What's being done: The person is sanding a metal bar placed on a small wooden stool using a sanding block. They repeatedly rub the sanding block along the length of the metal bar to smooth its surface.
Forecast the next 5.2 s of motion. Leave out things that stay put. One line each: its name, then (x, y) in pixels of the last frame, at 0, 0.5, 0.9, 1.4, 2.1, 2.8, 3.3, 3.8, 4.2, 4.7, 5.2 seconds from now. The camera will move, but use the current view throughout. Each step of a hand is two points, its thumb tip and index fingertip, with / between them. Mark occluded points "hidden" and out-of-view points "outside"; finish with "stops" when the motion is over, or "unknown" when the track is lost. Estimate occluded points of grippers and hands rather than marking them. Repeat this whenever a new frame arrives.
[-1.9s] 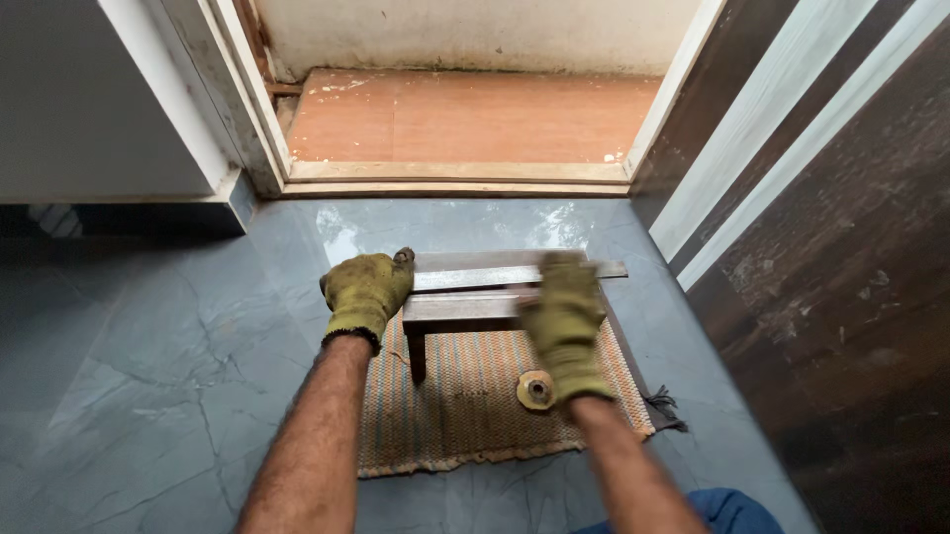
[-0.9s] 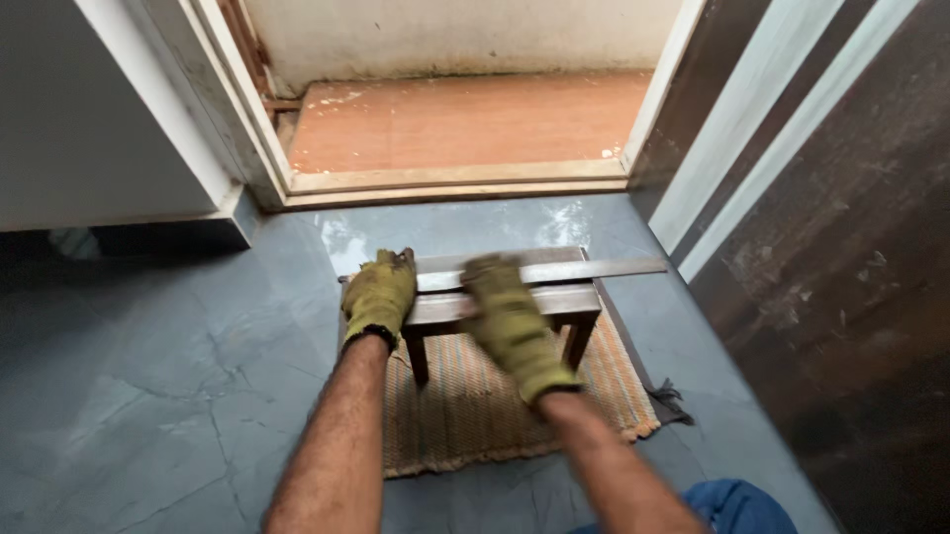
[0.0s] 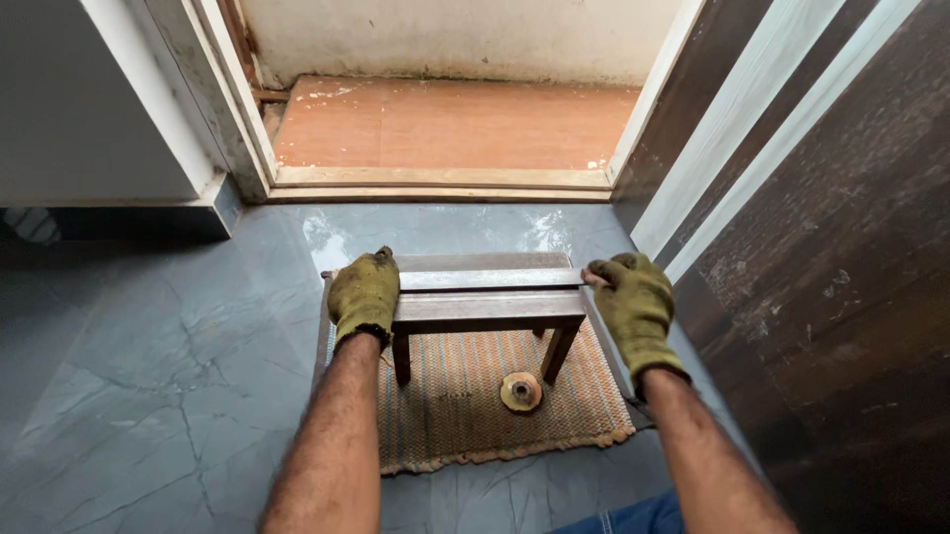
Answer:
right hand: (588, 280)/(591, 275) (517, 265)/(519, 272) (501, 266)/(500, 269) (581, 268)/(583, 267) (513, 281)/(519, 277) (541, 275)/(540, 275) (585, 276)/(579, 270) (612, 285)/(606, 283) (484, 297)/(481, 290) (553, 283)/(558, 275) (607, 281)/(606, 278)

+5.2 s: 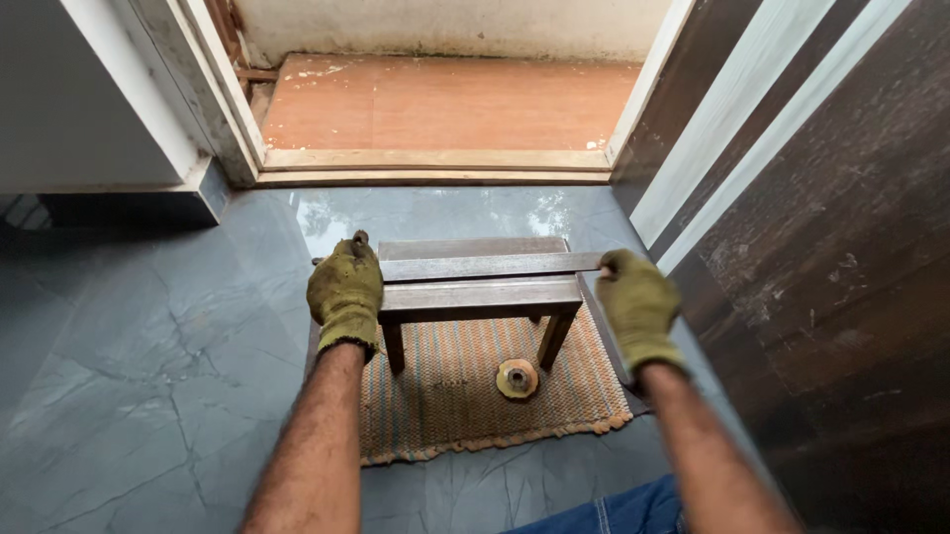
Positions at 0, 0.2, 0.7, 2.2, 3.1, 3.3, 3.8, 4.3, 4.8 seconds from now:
flat metal bar: (487, 266) (485, 263) (484, 266) (498, 269) (508, 263) (500, 267) (511, 267) (525, 265) (510, 267)
small dark sanding block: hidden hidden hidden hidden (398, 268) (537, 270) (415, 277) hidden hidden
left hand: (361, 238)/(356, 257) (360, 236)/(358, 253) (364, 240)/(359, 251) (372, 243)/(366, 258) (378, 239)/(368, 255) (376, 239)/(375, 248) (376, 236)/(377, 244) (390, 253)/(391, 240) (374, 237)/(387, 244)
right hand: (600, 266)/(600, 262) (586, 277)/(589, 277) (559, 267)/(552, 273) (522, 252)/(518, 250) (404, 281)/(395, 265) (529, 272)/(529, 256) (419, 294)/(410, 272) (454, 288)/(452, 266) (576, 274)/(580, 262)

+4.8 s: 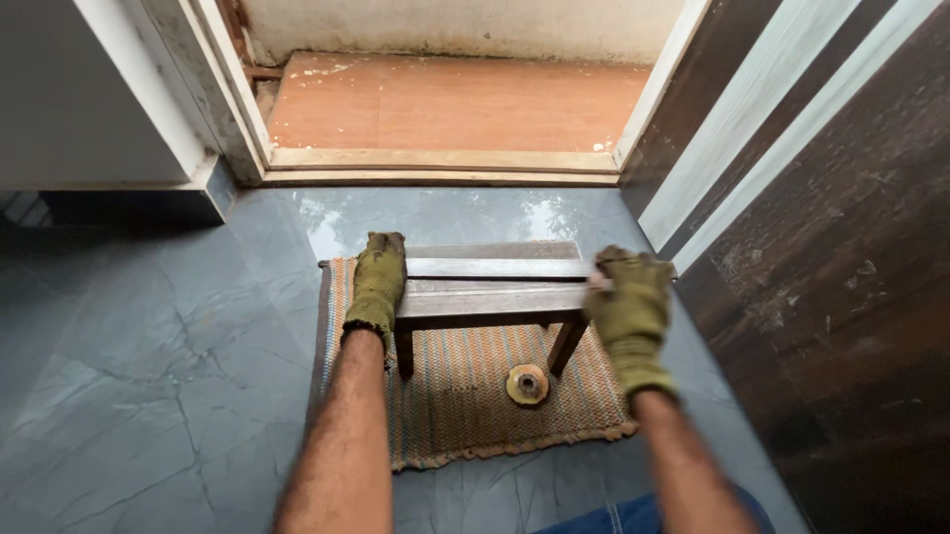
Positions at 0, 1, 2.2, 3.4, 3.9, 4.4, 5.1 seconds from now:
flat metal bar: (527, 268) (518, 244) (520, 244) (518, 244) (523, 241) (510, 241) (513, 253)
small dark sanding block: hidden hidden (463, 254) (486, 248) (570, 245) (603, 259) hidden
left hand: (391, 237)/(404, 243) (420, 231)/(398, 224) (453, 250)/(418, 222) (444, 251)/(433, 235) (454, 249)/(440, 237) (418, 242)/(419, 246) (415, 257)/(420, 259)
right hand: (597, 277)/(600, 264) (511, 253)/(517, 220) (470, 268)/(472, 251) (489, 256)/(481, 233) (571, 249)/(562, 239) (602, 244)/(588, 237) (611, 306)/(595, 275)

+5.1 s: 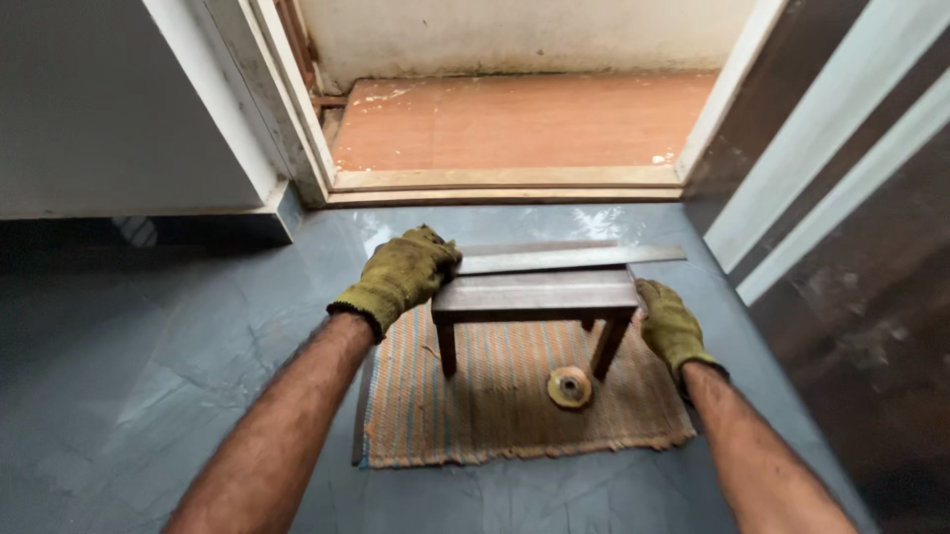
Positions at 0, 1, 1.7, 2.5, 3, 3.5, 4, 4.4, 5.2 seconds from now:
flat metal bar: (552, 258) (541, 263) (522, 239) (535, 257) (538, 248) (534, 249) (528, 245) (533, 247) (511, 244)
small dark sanding block: hidden hidden (560, 235) (544, 257) (557, 244) (618, 249) (614, 248) (555, 253) (571, 243)
left hand: (452, 261)/(457, 263) (444, 254)/(445, 253) (464, 280)/(442, 248) (466, 326)/(463, 256) (479, 288)/(459, 248) (453, 279)/(443, 250) (455, 276)/(439, 246) (460, 282)/(445, 256) (398, 239)/(409, 235)
right hand: (658, 318)/(640, 285) (628, 301)/(634, 297) (556, 241)/(549, 231) (548, 258)/(541, 250) (558, 248)/(550, 234) (615, 252)/(607, 247) (610, 254)/(602, 250) (558, 257)/(553, 248) (579, 248)/(568, 238)

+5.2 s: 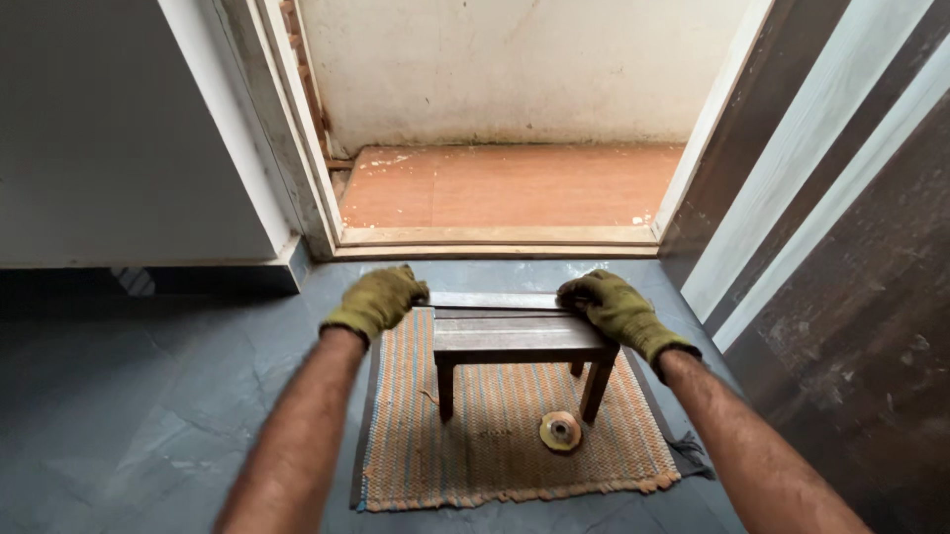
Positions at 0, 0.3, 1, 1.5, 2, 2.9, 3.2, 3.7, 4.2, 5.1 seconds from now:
flat metal bar: (517, 301) (533, 306) (534, 305) (536, 306) (535, 302) stops
small dark sanding block: (570, 300) (562, 304) (559, 304) (634, 304) (524, 301) (624, 302) (544, 307) (602, 298) (617, 301) (569, 301)
left hand: (416, 298)/(425, 294) (467, 326)/(452, 305) (473, 333)/(461, 308) (444, 316)/(443, 301) (455, 323)/(445, 306) (478, 344)/(446, 313) (476, 352)/(451, 311) (479, 363)/(444, 309) (476, 373)/(453, 297) (444, 353)/(458, 297)
right hand: (577, 304)/(567, 295) (560, 309)/(554, 298) (553, 306)/(549, 298) (630, 307)/(621, 301) (516, 309)/(511, 300) (622, 306)/(611, 298) (553, 306)/(539, 301) (603, 302)/(595, 295) (634, 298)/(609, 288) (566, 307)/(564, 288)

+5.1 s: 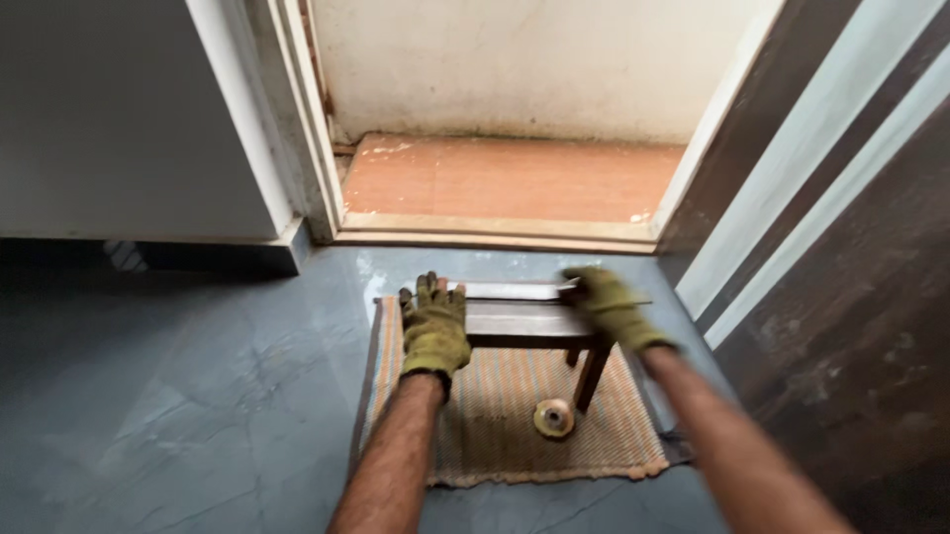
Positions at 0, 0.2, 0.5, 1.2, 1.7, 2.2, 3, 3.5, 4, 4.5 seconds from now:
small dark sanding block: (570, 292) (524, 290) (627, 294) (619, 297) (587, 296) (497, 293) (498, 294) (536, 294) (617, 292) (584, 288)
left hand: (446, 338)/(461, 283) (462, 343)/(460, 283) (456, 345)/(462, 283) (452, 343)/(464, 283) (451, 345)/(463, 283) (461, 349)/(460, 286) (454, 346)/(462, 285) (459, 345)/(463, 286) (447, 344)/(462, 284) (451, 347)/(459, 283)
right hand: (566, 298)/(565, 280) (519, 298)/(517, 289) (629, 294)/(619, 289) (618, 300)/(609, 293) (582, 302)/(578, 296) (495, 296)/(492, 293) (494, 302)/(493, 295) (529, 299)/(526, 289) (617, 299)/(611, 292) (578, 290)/(576, 283)

